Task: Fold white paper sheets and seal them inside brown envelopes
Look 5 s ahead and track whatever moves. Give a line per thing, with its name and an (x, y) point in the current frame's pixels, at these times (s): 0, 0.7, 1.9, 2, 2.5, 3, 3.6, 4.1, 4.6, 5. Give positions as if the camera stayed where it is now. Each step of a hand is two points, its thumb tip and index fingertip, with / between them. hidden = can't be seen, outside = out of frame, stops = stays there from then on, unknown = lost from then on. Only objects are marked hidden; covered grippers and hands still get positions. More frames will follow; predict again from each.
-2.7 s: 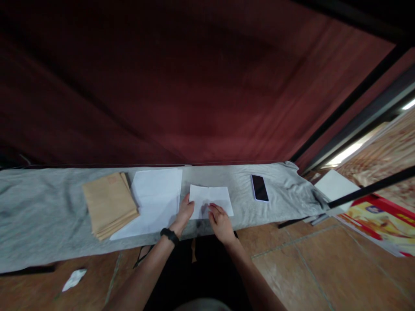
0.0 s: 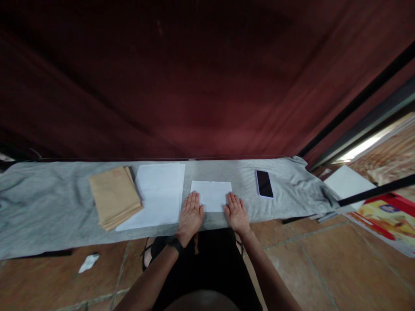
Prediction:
folded white paper sheet: (211, 196) (212, 197) (211, 196) (211, 196) (211, 196) (212, 196) (226, 186) (215, 199) (211, 200) (211, 201)
left hand: (201, 207)/(198, 195) (211, 194)/(206, 183) (206, 209)/(205, 195) (207, 208)/(205, 195) (207, 209)/(205, 195) (207, 209)/(205, 196) (198, 205)/(196, 193) (205, 210)/(202, 195) (197, 211)/(198, 201) (197, 214)/(199, 204)
right hand: (225, 207)/(227, 195) (226, 208)/(229, 196) (214, 202)/(215, 191) (218, 202)/(220, 191) (235, 200)/(239, 190) (231, 197)/(230, 198) (233, 200)/(234, 198) (215, 219)/(213, 221) (222, 207)/(218, 199) (214, 202)/(210, 192)

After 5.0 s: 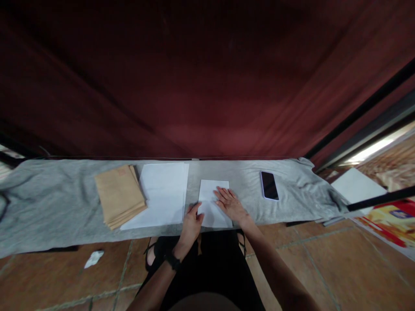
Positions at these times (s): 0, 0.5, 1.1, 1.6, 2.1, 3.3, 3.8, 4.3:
left hand: (201, 214)/(203, 204) (202, 215)/(203, 205) (208, 207)/(208, 199) (207, 199)/(207, 190) (199, 221)/(208, 215) (202, 213)/(201, 212) (201, 204)/(200, 209) (202, 199)/(199, 203)
right hand: (218, 203)/(214, 193) (221, 211)/(218, 198) (227, 228)/(218, 214) (226, 228)/(218, 214) (228, 220)/(221, 216) (229, 212)/(227, 211) (228, 202)/(228, 205) (228, 198)/(229, 200)

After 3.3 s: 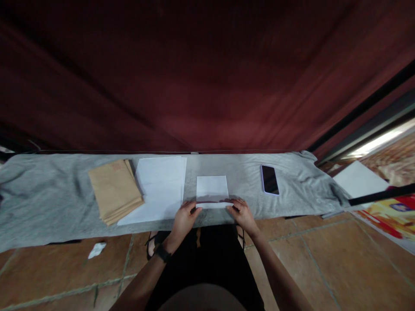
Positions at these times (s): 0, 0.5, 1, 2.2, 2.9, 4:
folded white paper sheet: (213, 194) (212, 191) (212, 189) (212, 187) stops
left hand: (200, 208)/(200, 207) (199, 199)/(198, 204) (200, 194)/(198, 198) (198, 189)/(198, 184) (198, 189)/(198, 185) (210, 198)/(210, 184)
right hand: (228, 207)/(226, 206) (227, 197)/(227, 200) (227, 193)/(228, 195) (225, 182)/(228, 184) (211, 196)/(212, 185) (210, 194)/(211, 183)

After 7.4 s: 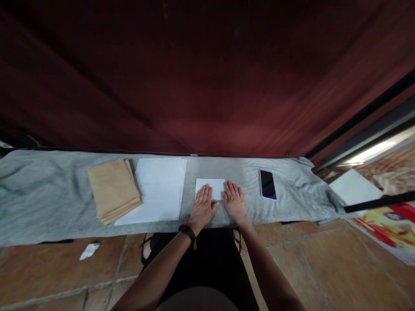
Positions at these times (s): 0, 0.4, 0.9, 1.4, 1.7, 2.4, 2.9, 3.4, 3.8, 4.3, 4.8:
folded white paper sheet: (211, 189) (210, 189) (210, 189) (210, 178) (204, 186) (207, 194) stops
left hand: (217, 203)/(211, 189) (205, 201)/(200, 188) (213, 201)/(217, 192) (210, 187)/(213, 187) (202, 192)/(198, 191) (198, 203)/(196, 193) (197, 203)/(197, 197) (211, 201)/(211, 190) (208, 202)/(209, 189) (204, 201)/(206, 188) (200, 198)/(197, 186)
right hand: (224, 194)/(225, 184) (225, 194)/(225, 184) (229, 194)/(227, 186) (233, 193)/(230, 186) (225, 193)/(222, 187) (223, 197)/(223, 187) (207, 204)/(206, 193) (210, 206)/(206, 193) (214, 192)/(211, 184) (207, 198)/(207, 187) (219, 198)/(221, 187)

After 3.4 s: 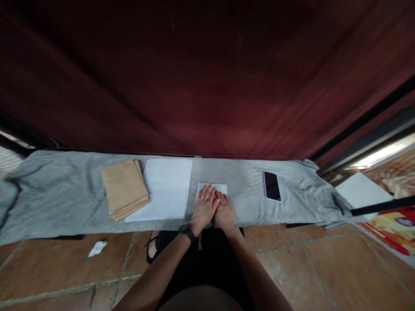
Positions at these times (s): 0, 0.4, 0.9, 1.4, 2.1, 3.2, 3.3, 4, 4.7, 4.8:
left hand: (216, 201)/(215, 190) (213, 202)/(214, 189) (209, 201)/(211, 188) (205, 198)/(202, 186) (210, 197)/(206, 186) (213, 202)/(209, 188) stops
right hand: (215, 205)/(211, 193) (219, 191)/(215, 185) (211, 197)/(212, 187) (224, 198)/(225, 187) (224, 198)/(226, 187) (221, 196)/(221, 185) (222, 195)/(222, 184) (219, 202)/(218, 191) (222, 212)/(220, 200) (223, 213)/(220, 201)

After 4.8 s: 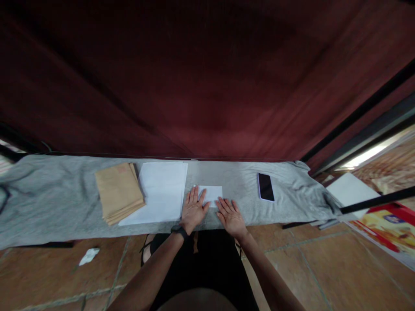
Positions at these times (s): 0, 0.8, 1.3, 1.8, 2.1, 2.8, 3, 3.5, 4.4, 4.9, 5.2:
folded white paper sheet: (208, 196) (207, 196) (208, 196) (207, 196) (207, 197) (207, 197) (207, 197) (207, 196) (207, 196) (208, 193) (220, 186)
left hand: (208, 203)/(204, 190) (208, 216)/(205, 200) (207, 218)/(208, 203) (209, 218)/(210, 204) (209, 218)/(208, 206) (208, 218)/(210, 203) (208, 218)/(209, 203) (208, 217)/(208, 203) (199, 209)/(206, 200) (202, 206)/(210, 200) (202, 201)/(197, 193)
right hand: (218, 215)/(215, 202) (221, 215)/(221, 202) (209, 219)/(210, 205) (220, 214)/(221, 202) (209, 209)/(207, 199) (215, 198)/(217, 187) (219, 196)/(221, 186) (212, 208)/(213, 196) (216, 207)/(219, 195) (217, 205)/(212, 195) (221, 198)/(218, 195)

